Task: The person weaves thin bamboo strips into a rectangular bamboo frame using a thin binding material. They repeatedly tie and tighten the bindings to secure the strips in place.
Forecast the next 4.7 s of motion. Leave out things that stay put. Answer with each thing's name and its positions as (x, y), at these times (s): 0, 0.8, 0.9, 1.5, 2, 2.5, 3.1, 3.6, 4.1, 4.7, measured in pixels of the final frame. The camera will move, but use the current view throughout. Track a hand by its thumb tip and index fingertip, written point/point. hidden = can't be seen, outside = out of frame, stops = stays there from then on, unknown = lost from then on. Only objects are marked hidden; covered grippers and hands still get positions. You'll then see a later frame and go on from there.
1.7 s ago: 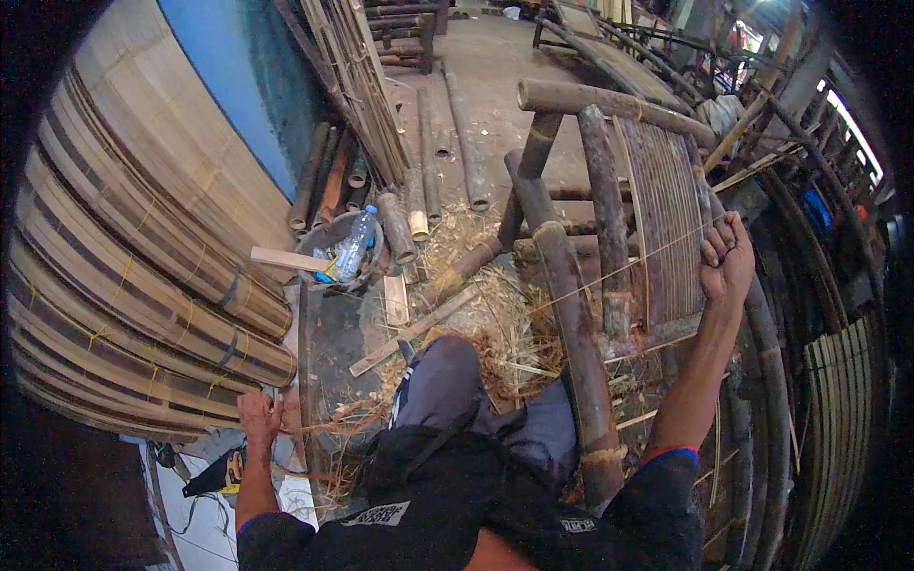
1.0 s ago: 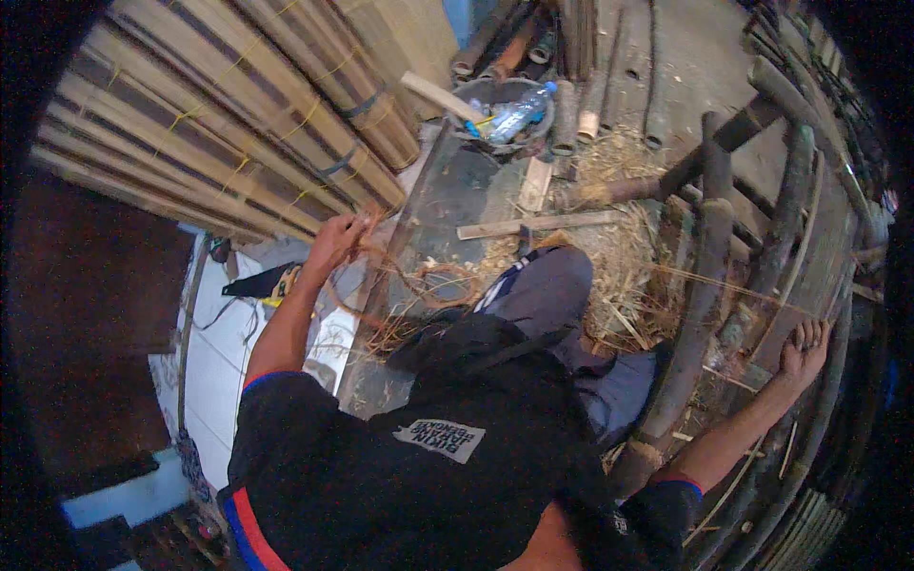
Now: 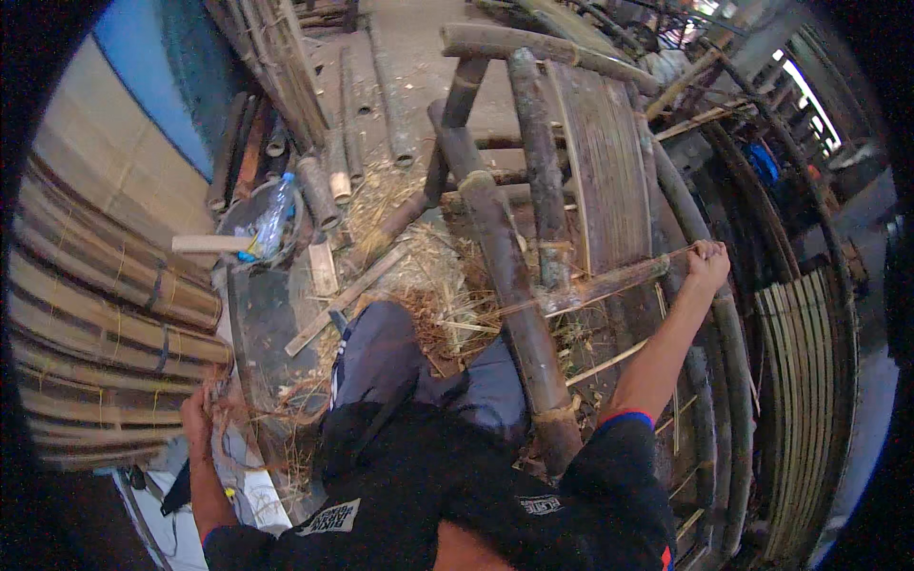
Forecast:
thin binding strand: (521, 304) (430, 304) (409, 323) (414, 330) (356, 305) (430, 338) (439, 328) (438, 319) (459, 312) (414, 321)
bundle of brown binding strips: (269, 415) (286, 386) (286, 386) (286, 386) (286, 386) (286, 386) (286, 386) (286, 386) (286, 386) hidden
left hand: (210, 394)/(206, 386) (230, 338)/(226, 339) (334, 329)/(327, 300) (385, 328)/(380, 338) (214, 261)/(199, 246) (424, 335)/(421, 343) (440, 328)/(438, 322) (399, 312)/(393, 318) (328, 272)/(324, 278) (389, 302)/(382, 306)
right hand: (703, 251)/(708, 247) (530, 296)/(529, 290) (445, 336)/(443, 326) (454, 340)/(455, 336) (429, 339)/(434, 336) (435, 346)/(437, 344) (438, 333)/(441, 329) (483, 335)/(487, 335) (553, 324)/(553, 324) (445, 352)/(444, 347)

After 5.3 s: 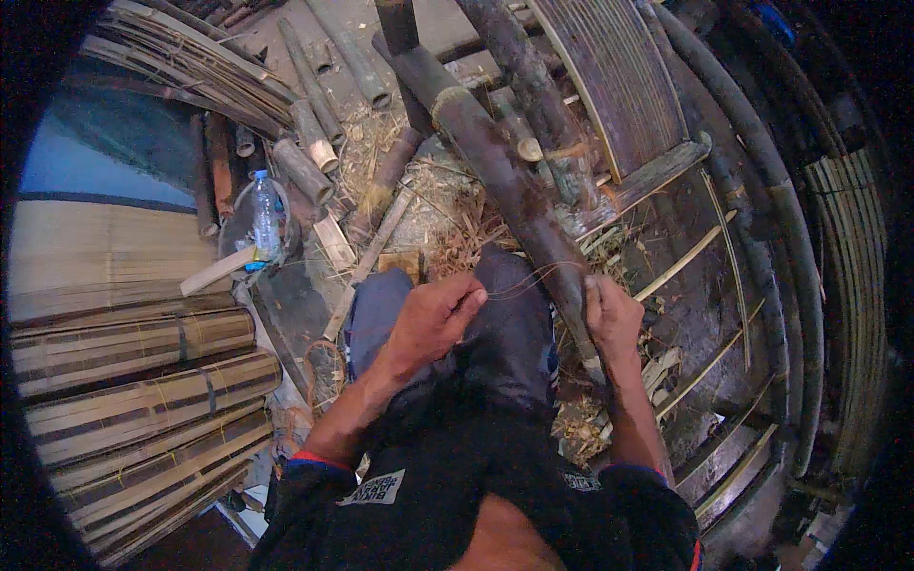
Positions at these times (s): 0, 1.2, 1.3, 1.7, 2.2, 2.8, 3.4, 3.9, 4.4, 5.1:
thin binding strand: (531, 276) outside hidden hidden hidden hidden hidden hidden hidden hidden

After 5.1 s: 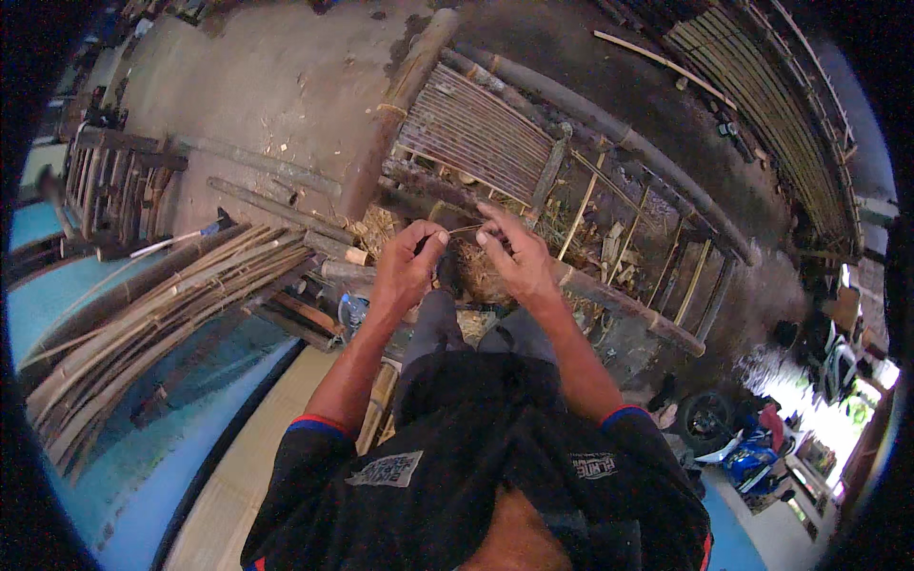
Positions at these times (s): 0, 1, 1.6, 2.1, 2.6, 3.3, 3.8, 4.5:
thin binding strand: (461, 228) (486, 217) (438, 279) (438, 245) (438, 195) (420, 180) (425, 173) (432, 163)
left hand: (442, 236)/(442, 240) (458, 229)/(456, 230) (312, 199)/(309, 195) (412, 170)/(404, 171) (417, 164)/(413, 159) (422, 162)/(417, 159) (427, 164)/(422, 162) (433, 167)/(430, 160)
right hand: (484, 237)/(485, 210) (509, 213)/(503, 225) (508, 346)/(518, 349) (465, 312)/(471, 311) (457, 229)/(451, 224) (425, 210)/(422, 204) (436, 159)/(429, 154) (435, 164)/(428, 163)

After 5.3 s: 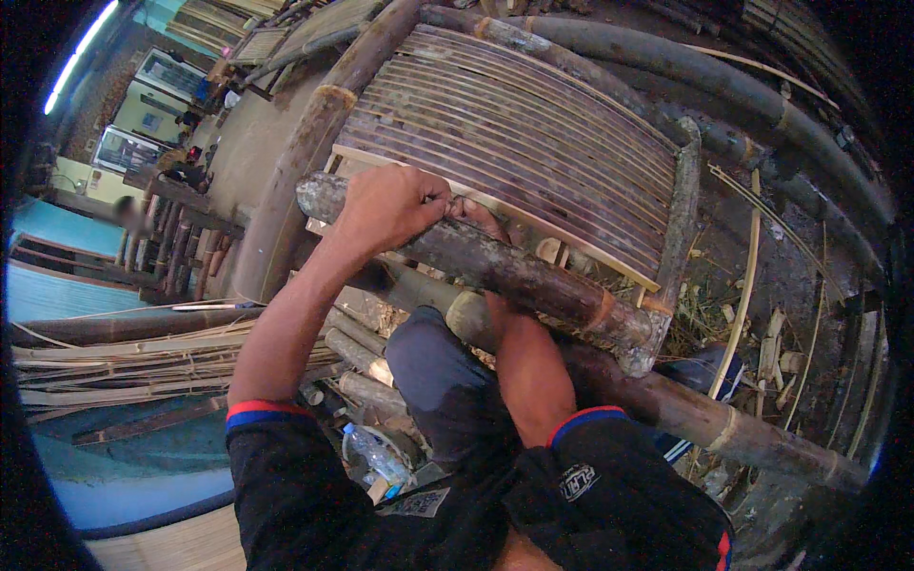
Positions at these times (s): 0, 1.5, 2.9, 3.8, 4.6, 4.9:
thin binding strand: (451, 204) (452, 204) (444, 245) (431, 220) (424, 215) (433, 238)
left hand: (445, 206)/(439, 201) (425, 201)/(425, 188) (436, 253)/(442, 253) (427, 224)/(436, 241) (414, 227)/(411, 224) (427, 238)/(436, 256)
right hand: (451, 213)/(439, 219) (480, 216)/(483, 213) (449, 240)/(455, 251) (448, 231)/(444, 220) (439, 242)/(452, 228) (455, 245)/(460, 233)

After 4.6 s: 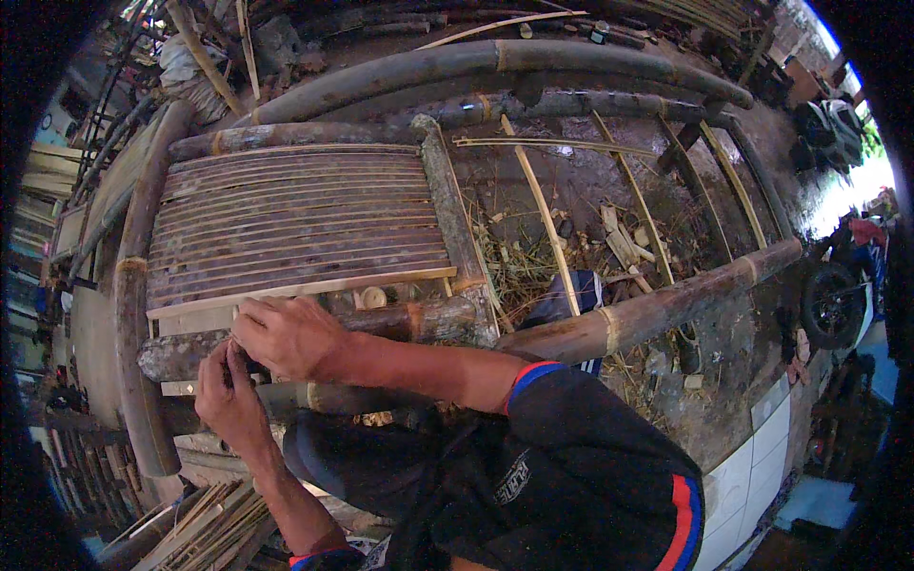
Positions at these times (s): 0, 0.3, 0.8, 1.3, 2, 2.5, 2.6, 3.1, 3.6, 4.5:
thin binding strand: (231, 335) (251, 350) (252, 351) (253, 343) (252, 336) (257, 332) (255, 334) (248, 347) (255, 351) (284, 340)
left hand: (230, 349)/(229, 347) (246, 352)/(261, 363) (244, 358)/(256, 361) (259, 355)/(268, 351) (270, 355)/(262, 349) (264, 351)/(256, 348) (266, 351)/(256, 348) (255, 355)/(250, 351) (225, 338)/(225, 339) (192, 386)/(211, 344)
right hand: (253, 350)/(255, 333) (269, 345)/(268, 334) (264, 353)/(265, 345) (257, 339)/(262, 346) (253, 334)/(266, 345) (278, 335)/(284, 328) (277, 334)/(284, 326) (255, 365)/(257, 352) (272, 354)/(269, 360) (330, 350)/(335, 349)

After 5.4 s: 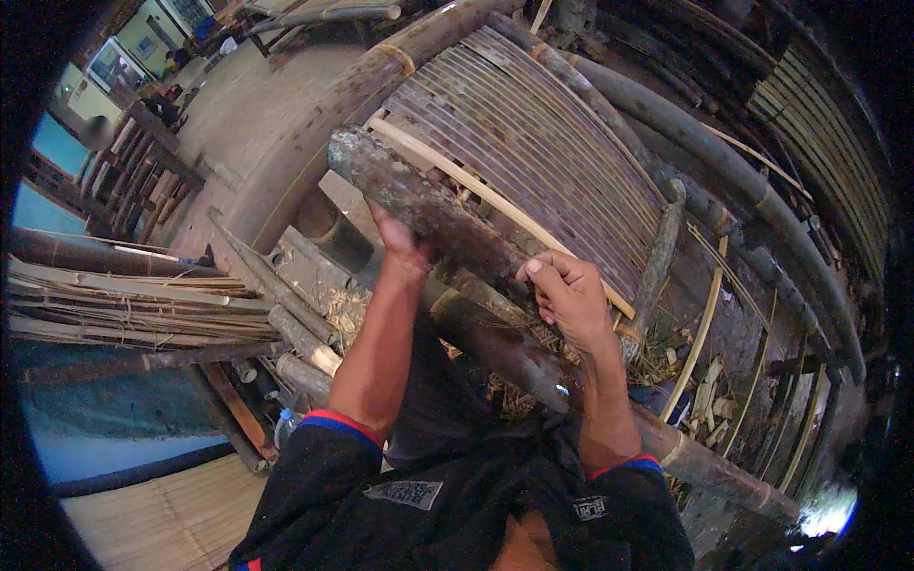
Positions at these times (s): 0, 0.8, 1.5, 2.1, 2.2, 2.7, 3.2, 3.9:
thin binding strand: (500, 253) (495, 244) (494, 262) (468, 247) (477, 251) (503, 271) (557, 314) (537, 332)
pale bamboo slat: (508, 208) (508, 208) (508, 208) (508, 208) (508, 208) (508, 208) (508, 208) (506, 229)
left hand: (355, 182)/(429, 162) (358, 183)/(437, 166) (375, 195)/(418, 177) (406, 196)/(447, 188) (405, 193)/(449, 187) (379, 192)/(403, 179) (406, 196)/(384, 168) (445, 181)/(432, 165)
right hand: (531, 265)/(521, 280) (530, 258)/(522, 274) (531, 288)/(521, 294) (528, 303)/(505, 313) (515, 301)/(505, 317) (519, 320)/(514, 332) (576, 337)/(584, 336) (599, 312)/(602, 308)

